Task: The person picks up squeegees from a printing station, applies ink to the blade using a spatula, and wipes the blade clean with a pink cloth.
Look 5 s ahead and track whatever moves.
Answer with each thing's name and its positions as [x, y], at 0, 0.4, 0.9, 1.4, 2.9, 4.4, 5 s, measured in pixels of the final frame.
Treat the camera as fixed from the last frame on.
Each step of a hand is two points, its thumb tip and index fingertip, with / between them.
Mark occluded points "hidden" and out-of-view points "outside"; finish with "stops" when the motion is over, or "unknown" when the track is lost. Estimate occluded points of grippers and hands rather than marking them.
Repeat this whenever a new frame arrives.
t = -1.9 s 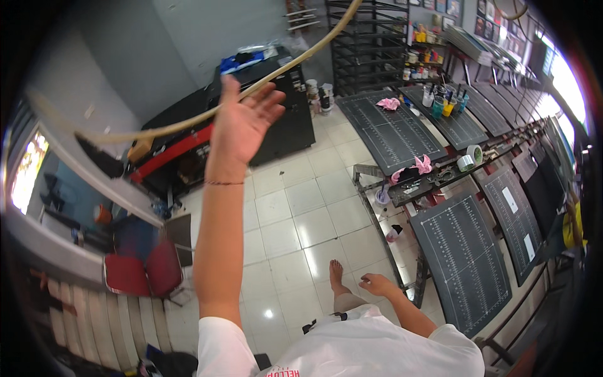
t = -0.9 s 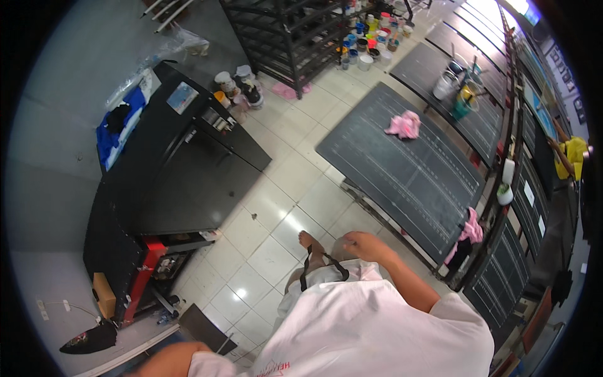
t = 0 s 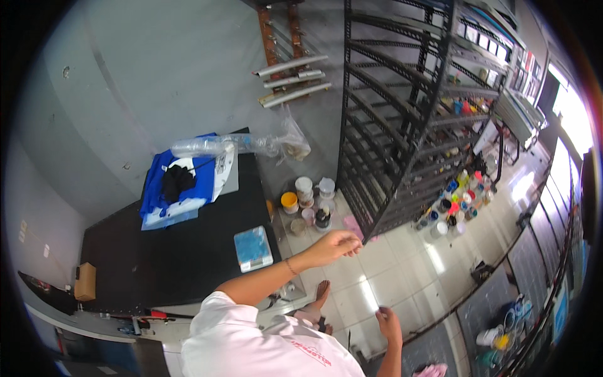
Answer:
aluminium squeegee with red blade: [291, 65] [291, 65] [292, 67] [290, 63] [311, 61] hidden hidden
left hand: [357, 244]/[360, 248] [333, 89]/[333, 88] [291, 64]/[298, 69] [291, 59]/[297, 63] [374, 274]/[370, 275] [447, 231]/[442, 231] [464, 205]/[459, 207]
right hand: [377, 312]/[381, 308] [391, 308]/[395, 306] [394, 269]/[397, 271] [397, 269]/[399, 271] [402, 309]/[402, 310] [491, 258]/[490, 261] [529, 204]/[527, 205]

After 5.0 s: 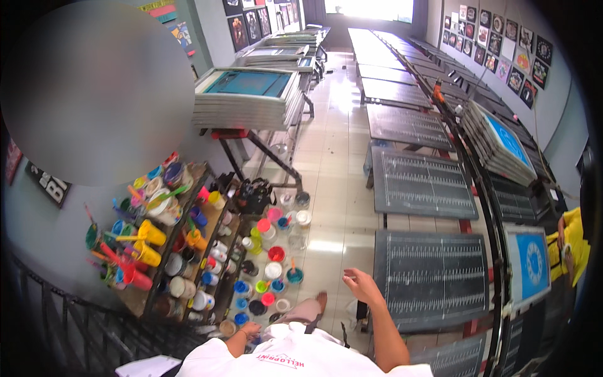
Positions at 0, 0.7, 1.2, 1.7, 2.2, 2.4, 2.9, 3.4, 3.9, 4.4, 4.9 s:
left hand: [261, 325]/[259, 328] [340, 164]/[339, 168] [330, 134]/[331, 138] [343, 95]/[343, 99] [330, 70]/[331, 73] [330, 65]/[332, 67] [337, 50]/[338, 52] [329, 41]/[330, 42] [323, 38]/[323, 39] stops
right hand: [345, 278]/[347, 272] [367, 176]/[368, 180] [346, 98]/[347, 101] [362, 99]/[363, 103] [344, 65]/[344, 67] [339, 58]/[340, 60] [352, 63]/[353, 65] [338, 43]/[338, 44] [321, 34]/[317, 33] [314, 32]/[313, 32] [311, 28]/[309, 28]

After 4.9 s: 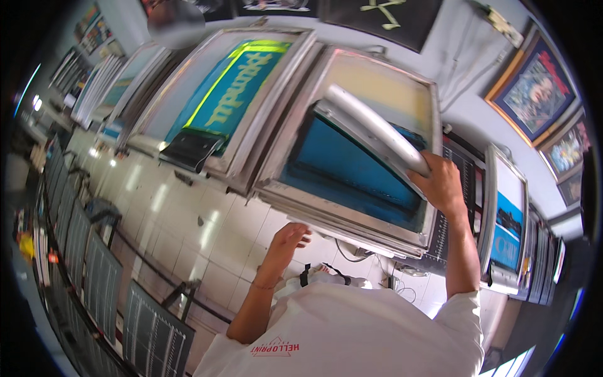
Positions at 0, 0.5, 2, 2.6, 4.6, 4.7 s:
aluminium squeegee with teal blade: [372, 137] [372, 129] [297, 154] [280, 152] [170, 330] [168, 334]
aluminium squeegee with black-inked green blade: [504, 278] [504, 278] [504, 278] [504, 278] [396, 182] [363, 180]
left hand: [301, 229]/[307, 228] [313, 230]/[322, 220] [270, 171]/[279, 153] [293, 183]/[292, 161] [155, 363]/[149, 342] [154, 366]/[147, 346]
right hand: [411, 172]/[418, 161] [410, 174]/[421, 158] [471, 287]/[473, 283] [496, 291]/[504, 277] [420, 175]/[388, 152] [393, 173]/[360, 151]

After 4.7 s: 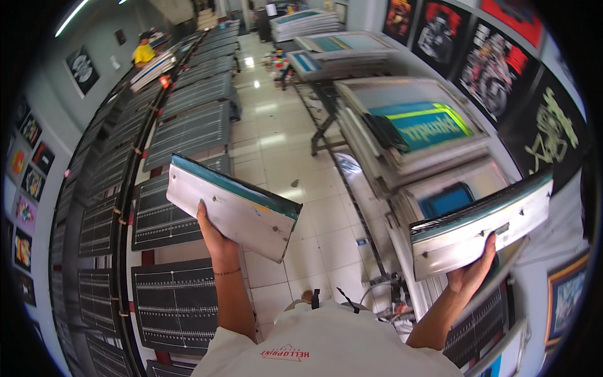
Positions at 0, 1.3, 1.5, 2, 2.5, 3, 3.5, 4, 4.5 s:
aluminium squeegee with teal blade: [234, 206] [209, 83] [213, 71] [215, 55] [218, 44] [222, 35] [223, 34] [227, 36] [224, 40]
aluminium squeegee with black-inked green blade: [483, 225] [294, 44] [291, 38] [275, 30] [271, 19] [261, 20] [267, 17] stops
left hand: [200, 205]/[212, 192] [195, 83]/[201, 85] [201, 70]/[205, 72] [206, 54]/[209, 56] [210, 44]/[213, 46] [215, 35]/[216, 37] [219, 34]/[221, 35] [223, 35]/[224, 37] [220, 38]/[221, 42]
right hand: [493, 238]/[484, 219] [297, 41]/[296, 47] [295, 36]/[294, 41] [276, 27]/[276, 31] [272, 17]/[274, 20] [262, 16]/[262, 19] [267, 14]/[266, 17] stops

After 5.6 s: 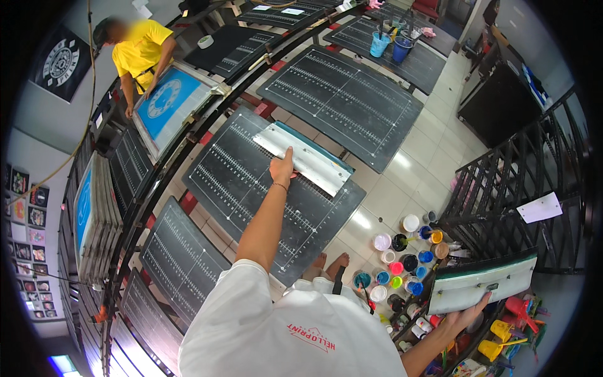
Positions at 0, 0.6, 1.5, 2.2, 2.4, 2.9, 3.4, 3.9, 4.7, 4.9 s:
aluminium squeegee with black-inked green blade: [483, 283] [479, 295] [441, 290] [492, 195] [504, 167] [522, 165] [501, 178] [432, 152] [428, 257] [432, 247]
left hand: [292, 147]/[286, 160] [301, 174]/[303, 183] [420, 283]/[425, 280] [483, 182]/[484, 192] [495, 159]/[495, 166] [516, 148]/[514, 160] [498, 153]/[493, 160] [449, 168]/[433, 160] [447, 265]/[432, 270] [443, 257]/[434, 256]
right hand: [489, 294]/[483, 281] [489, 308]/[488, 292] [436, 309]/[435, 297] [487, 202]/[486, 199] [500, 176]/[499, 174] [511, 161]/[509, 164] [499, 145]/[494, 165] [441, 149]/[434, 155] [396, 201]/[391, 205] [387, 216]/[383, 221]

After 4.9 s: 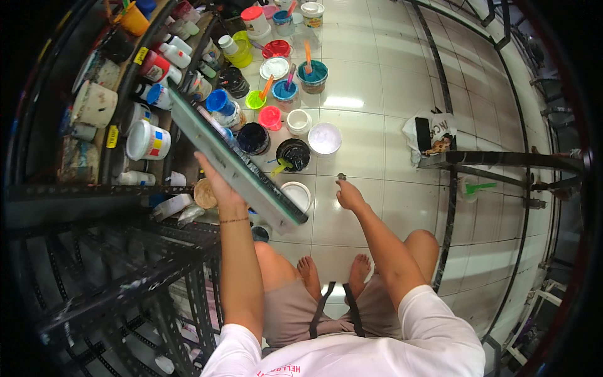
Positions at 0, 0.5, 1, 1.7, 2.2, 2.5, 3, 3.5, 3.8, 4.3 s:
aluminium squeegee with black-inked green blade: [236, 160] [230, 189] [227, 199] [229, 197] [191, 163] hidden hidden hidden hidden hidden
tub of black ink: [293, 155] [293, 155] [294, 155] [298, 156] [401, 172] [578, 159] hidden hidden hidden hidden
yellow-green spatula: [281, 167] [281, 167] [284, 165] [283, 164] [370, 142] hidden hidden hidden hidden hidden
left hand: [197, 151]/[222, 144] [200, 178]/[222, 176] [204, 185]/[223, 184] [202, 182]/[223, 181] [157, 146]/[190, 155] unknown
right hand: [338, 191]/[337, 181] [327, 165]/[331, 146] [296, 176]/[311, 143] [300, 177]/[315, 148] [366, 206]/[416, 172] [499, 227]/[540, 167] unknown

